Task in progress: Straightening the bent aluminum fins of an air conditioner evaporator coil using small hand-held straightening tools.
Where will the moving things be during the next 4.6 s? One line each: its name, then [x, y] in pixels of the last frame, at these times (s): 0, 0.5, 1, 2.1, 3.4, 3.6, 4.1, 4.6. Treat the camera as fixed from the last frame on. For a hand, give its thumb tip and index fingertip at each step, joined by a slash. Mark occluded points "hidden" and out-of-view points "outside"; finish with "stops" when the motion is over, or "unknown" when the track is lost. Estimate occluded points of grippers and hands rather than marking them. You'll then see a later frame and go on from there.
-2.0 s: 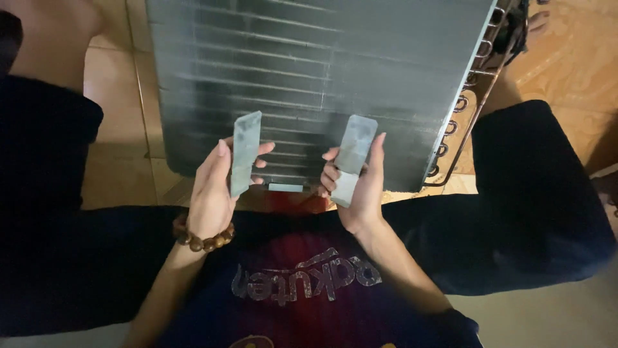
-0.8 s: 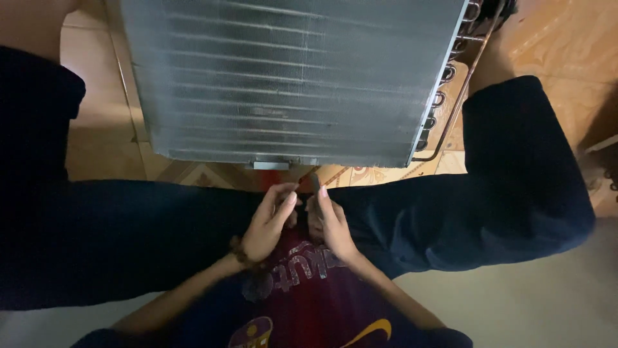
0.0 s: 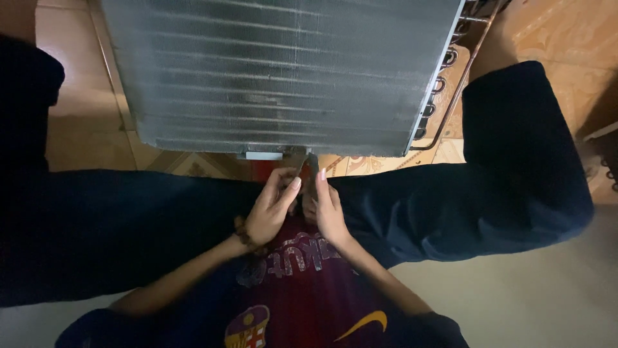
flat metal fin straightening tool: [314, 174] [312, 171] [319, 171] [307, 169] stops
left hand: [299, 182]/[301, 174] [298, 181]/[301, 173] [307, 189]/[308, 168] [299, 172]/[298, 161] [300, 174]/[303, 164] stops
right hand: [325, 174]/[311, 194] [322, 169]/[308, 192] [326, 171]/[307, 185] [315, 173]/[297, 190] [311, 168]/[294, 178] [311, 167]/[294, 178] [303, 165]/[292, 175] [302, 166]/[297, 168]

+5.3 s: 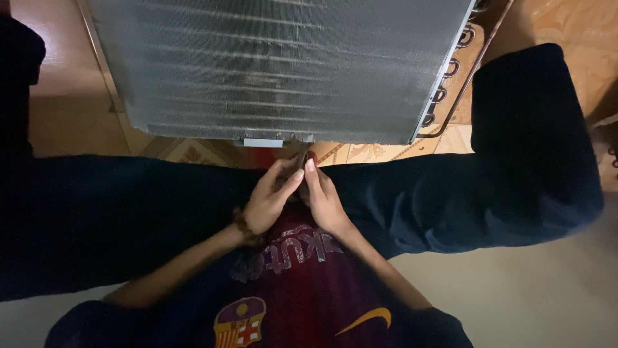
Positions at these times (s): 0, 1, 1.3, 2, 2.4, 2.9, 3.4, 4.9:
flat metal fin straightening tool: [306, 164] [319, 160] [319, 159] [319, 158] [336, 161] [317, 158] stops
left hand: [303, 172]/[306, 165] [309, 165]/[311, 149] [306, 166]/[310, 151] [313, 169]/[313, 151] [315, 169]/[316, 153] [309, 164]/[310, 154] stops
right hand: [308, 167]/[295, 173] [322, 161]/[305, 169] [329, 162]/[314, 180] [326, 161]/[307, 169] [351, 161]/[315, 180] [323, 161]/[301, 175] [319, 160]/[297, 173] [323, 158]/[304, 182]

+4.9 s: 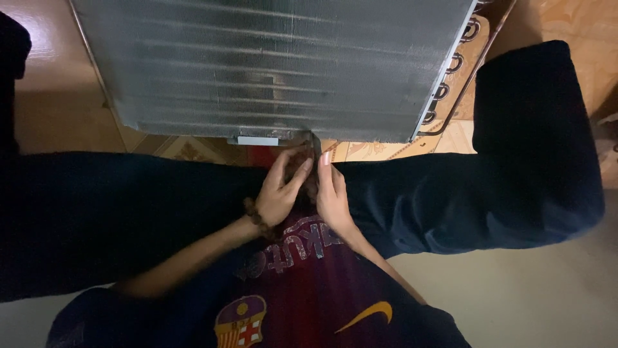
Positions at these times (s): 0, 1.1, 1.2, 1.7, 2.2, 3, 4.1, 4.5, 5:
flat metal fin straightening tool: [311, 156] [307, 160] [307, 162] [287, 164] outside outside outside outside outside
flat metal fin straightening tool: [318, 156] [313, 157] [314, 159] [455, 115] outside outside outside outside outside
left hand: [310, 163]/[311, 152] [307, 171]/[308, 157] [306, 173]/[307, 156] [287, 158]/[300, 125] outside outside outside outside outside
right hand: [326, 157]/[305, 181] [316, 156]/[301, 162] [317, 160]/[300, 169] [423, 149]/[433, 115] outside outside outside outside outside

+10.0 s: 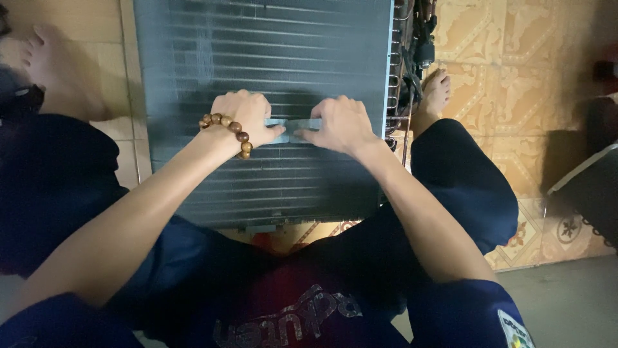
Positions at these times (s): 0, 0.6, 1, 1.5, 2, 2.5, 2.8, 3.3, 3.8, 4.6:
flat metal fin straightening tool: [270, 130] [263, 126] [266, 128] [269, 133] [268, 133] [267, 132] [267, 130] [265, 121] [264, 115] [261, 111]
left hand: [277, 127]/[256, 132] [271, 121]/[248, 130] [275, 125]/[251, 132] [277, 129]/[254, 135] [276, 130]/[255, 136] [275, 129]/[252, 135] [276, 128]/[252, 133] [273, 121]/[252, 119] [270, 129]/[262, 101] [266, 128]/[271, 96]
right hand: [302, 130]/[317, 129] [310, 129]/[325, 128] [309, 131]/[325, 131] [307, 132]/[323, 134] [306, 132]/[323, 134] [309, 132]/[324, 132] [307, 131]/[324, 133] [305, 128]/[325, 129] [315, 141]/[323, 111] [312, 135]/[310, 108]

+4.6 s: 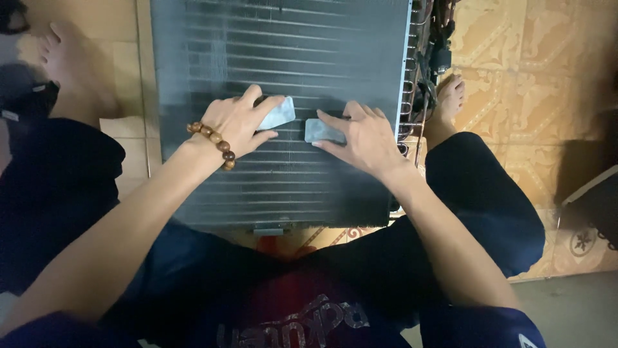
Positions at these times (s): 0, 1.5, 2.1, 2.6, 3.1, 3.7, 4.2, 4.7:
flat metal fin straightening tool: [268, 116] [271, 135] [275, 135] [275, 127] [280, 129] [274, 133] [232, 156] [178, 157]
flat metal fin straightening tool: [329, 131] [319, 133] [316, 136] [507, 86] [461, 118] [400, 162] [357, 174] [366, 156]
left hand: [273, 133]/[280, 100] [282, 145]/[288, 118] [286, 145]/[288, 119] [284, 137]/[284, 114] [290, 141]/[290, 119] [285, 146]/[285, 117] [245, 172]/[241, 137] [211, 189]/[205, 128]
right hand: [320, 142]/[319, 114] [312, 146]/[312, 120] [310, 147]/[307, 124] [487, 100]/[499, 89] [444, 138]/[446, 130] [405, 167]/[402, 151] [356, 199]/[358, 159] [362, 184]/[370, 146]

